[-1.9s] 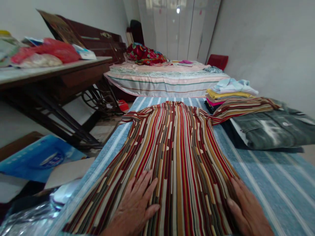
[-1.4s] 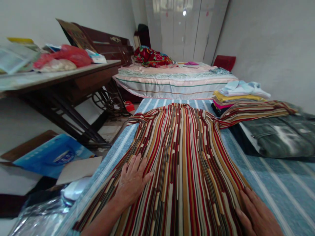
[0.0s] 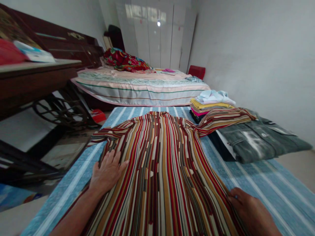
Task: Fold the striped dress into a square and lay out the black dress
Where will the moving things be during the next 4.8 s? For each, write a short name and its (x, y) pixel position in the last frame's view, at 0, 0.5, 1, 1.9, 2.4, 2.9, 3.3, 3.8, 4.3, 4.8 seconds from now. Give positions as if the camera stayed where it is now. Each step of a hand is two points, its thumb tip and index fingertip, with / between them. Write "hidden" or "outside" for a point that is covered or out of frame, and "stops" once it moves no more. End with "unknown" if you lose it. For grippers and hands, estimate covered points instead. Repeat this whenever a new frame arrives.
striped dress: (157, 163) (156, 160) (155, 156) (156, 155) (156, 157) (154, 160) (151, 157) (155, 158) stops
left hand: (123, 163)/(122, 157) (141, 138)/(140, 134) (130, 134)/(126, 133) (144, 124)/(140, 123) (152, 125)/(151, 123) (158, 131)/(157, 127) stops
right hand: (232, 198)/(230, 203) (189, 145)/(187, 138) (189, 146)/(192, 139) (188, 149)/(190, 142) (188, 150)/(190, 143) (190, 152)/(190, 145) (168, 129)/(167, 126) (144, 120)/(141, 122) (143, 123)/(142, 122) (145, 122)/(143, 123)

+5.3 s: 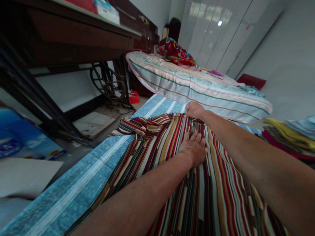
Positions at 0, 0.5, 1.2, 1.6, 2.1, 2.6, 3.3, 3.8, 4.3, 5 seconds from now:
striped dress: (190, 187) (189, 186) (188, 187) (186, 186) (183, 184) (184, 180) (184, 180) (184, 181) (188, 185) (190, 188)
left hand: (207, 148)/(204, 140) (208, 148)/(200, 136) (207, 147)/(198, 135) (207, 147)/(198, 134) (210, 147)/(203, 137) (215, 155)/(210, 142) (214, 155)/(210, 141) (213, 154)/(209, 141) (226, 161)/(214, 144) (225, 162)/(215, 144)
right hand: (185, 117)/(187, 115) (190, 119)/(188, 119) (190, 118)/(188, 114) (196, 110)/(197, 108) (204, 119)/(209, 119) (219, 130)/(226, 134) (223, 127)/(230, 130) (230, 131)/(233, 130) (247, 153)/(242, 151) (251, 170)/(246, 162)

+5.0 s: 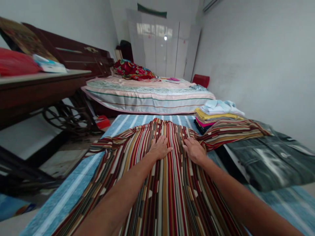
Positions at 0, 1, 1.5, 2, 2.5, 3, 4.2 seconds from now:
striped dress: (155, 172) (155, 177) (156, 176) (157, 177) (156, 179) (159, 184) (158, 185)
left hand: (172, 147)/(168, 138) (175, 148)/(165, 140) (177, 141)/(167, 134) (177, 139)/(169, 133) (186, 160)/(179, 153) outside/(203, 227) outside
right hand: (184, 145)/(185, 142) (188, 174)/(191, 162) (191, 190)/(194, 172) (193, 193)/(195, 175) (196, 191)/(198, 172) outside outside

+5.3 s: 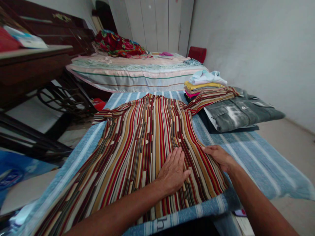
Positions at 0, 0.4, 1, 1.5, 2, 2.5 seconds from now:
right hand: (200, 150)/(201, 154) (201, 153)/(200, 154) (203, 154)/(203, 152) (214, 170)/(212, 172) (217, 164)/(223, 172) (187, 147)/(188, 137)

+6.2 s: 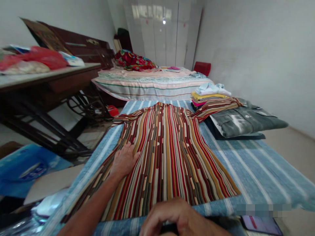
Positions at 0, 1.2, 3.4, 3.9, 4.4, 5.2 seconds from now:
left hand: (138, 153)/(134, 147) (137, 154)/(133, 149) (93, 171)/(89, 179) (85, 188)/(91, 179) (142, 127)/(141, 127) (144, 117)/(143, 117)
right hand: outside (176, 212)/(174, 181) unknown

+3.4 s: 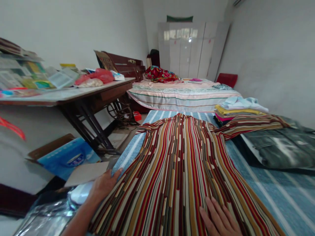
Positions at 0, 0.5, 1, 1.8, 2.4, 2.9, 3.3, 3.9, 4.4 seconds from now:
striped dress: (177, 161) (177, 156) (176, 151) (178, 149) stops
left hand: (119, 170)/(115, 177) (111, 184)/(116, 176) (163, 135)/(162, 135) (166, 125)/(164, 124) (161, 120)/(157, 120) (159, 118)/(159, 119) (161, 118)/(161, 118) (170, 121)/(168, 121) (175, 121)/(174, 121)

